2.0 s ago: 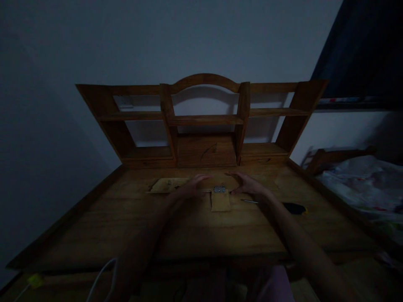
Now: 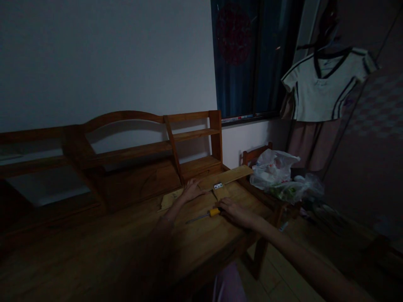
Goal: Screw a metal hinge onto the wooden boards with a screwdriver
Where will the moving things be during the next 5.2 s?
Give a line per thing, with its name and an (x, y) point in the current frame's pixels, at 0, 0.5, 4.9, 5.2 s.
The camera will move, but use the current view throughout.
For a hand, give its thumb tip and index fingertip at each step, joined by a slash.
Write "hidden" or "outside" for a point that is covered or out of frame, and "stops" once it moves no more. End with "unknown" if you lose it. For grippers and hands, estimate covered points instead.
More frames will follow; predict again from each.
long wooden board with hinged small block: (212, 181) (210, 183) (202, 184) (202, 184)
black and yellow screwdriver: (215, 212) (254, 202) (242, 193) (242, 193)
left hand: (206, 192)/(202, 181) (181, 198)/(184, 195) (166, 216)/(172, 210) (166, 216)/(172, 210)
right hand: (224, 213)/(216, 208) (266, 207)/(258, 200) unknown

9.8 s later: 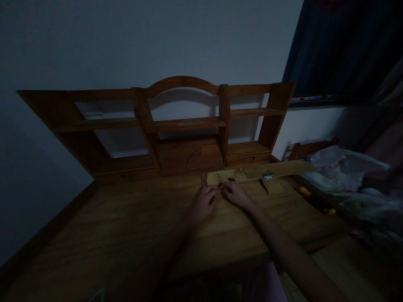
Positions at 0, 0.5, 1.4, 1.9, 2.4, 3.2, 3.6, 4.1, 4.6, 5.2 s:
long wooden board with hinged small block: (260, 171) (260, 171) (260, 171) (260, 171) (237, 180) (207, 191) stops
black and yellow screwdriver: (307, 193) (307, 193) (307, 193) (307, 193) (307, 193) (307, 193) hidden hidden hidden (213, 167)
left hand: (217, 197)/(223, 193) (216, 197)/(223, 193) (215, 196)/(222, 193) (214, 195)/(220, 191) (213, 192)/(222, 190) (205, 186)/(208, 183) (205, 186)/(208, 183) (202, 187)/(207, 183) (200, 189)/(206, 183) (199, 193)/(207, 184)
right hand: (225, 190)/(220, 191) (225, 190)/(220, 191) (242, 173)/(237, 168) unknown

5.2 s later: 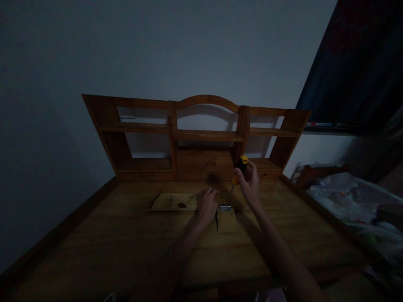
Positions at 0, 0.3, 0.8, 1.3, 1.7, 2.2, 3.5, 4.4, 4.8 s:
black and yellow screwdriver: (236, 178) (235, 183) (233, 184) (227, 179) (221, 174) (224, 174) stops
right hand: (238, 171)/(244, 162) (238, 177)/(247, 170) (236, 178)/(244, 169) (225, 170)/(234, 161) (215, 171)/(215, 159) (222, 169)/(222, 161) (217, 165)/(221, 162) (222, 168)/(216, 157) (220, 168)/(215, 160)

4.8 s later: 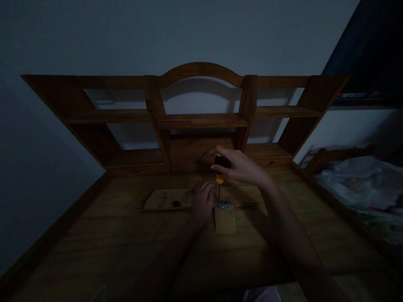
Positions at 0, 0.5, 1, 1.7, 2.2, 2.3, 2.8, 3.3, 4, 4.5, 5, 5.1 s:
right hand: (214, 167)/(208, 157) (213, 166)/(213, 159) (212, 164)/(213, 152) (213, 163)/(214, 158) (215, 164)/(214, 160) (214, 162)/(215, 160) (214, 163)/(213, 157) (214, 164)/(213, 158) (218, 165)/(212, 158) (220, 164)/(211, 156) (214, 163)/(216, 158) (217, 161)/(216, 159)

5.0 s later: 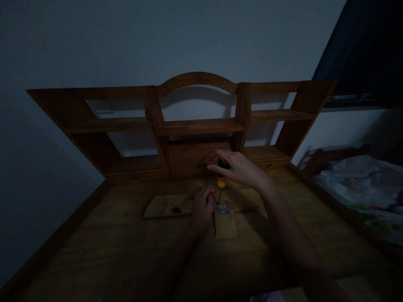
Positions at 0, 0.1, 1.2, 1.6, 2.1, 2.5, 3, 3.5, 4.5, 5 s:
right hand: (212, 167)/(214, 163) (215, 166)/(214, 164) (219, 169)/(211, 158) (216, 170)/(209, 158) (221, 172)/(214, 166) (214, 169)/(215, 167) (215, 169)/(212, 166) (212, 170)/(211, 165) (216, 173)/(210, 166) (217, 172)/(208, 164)

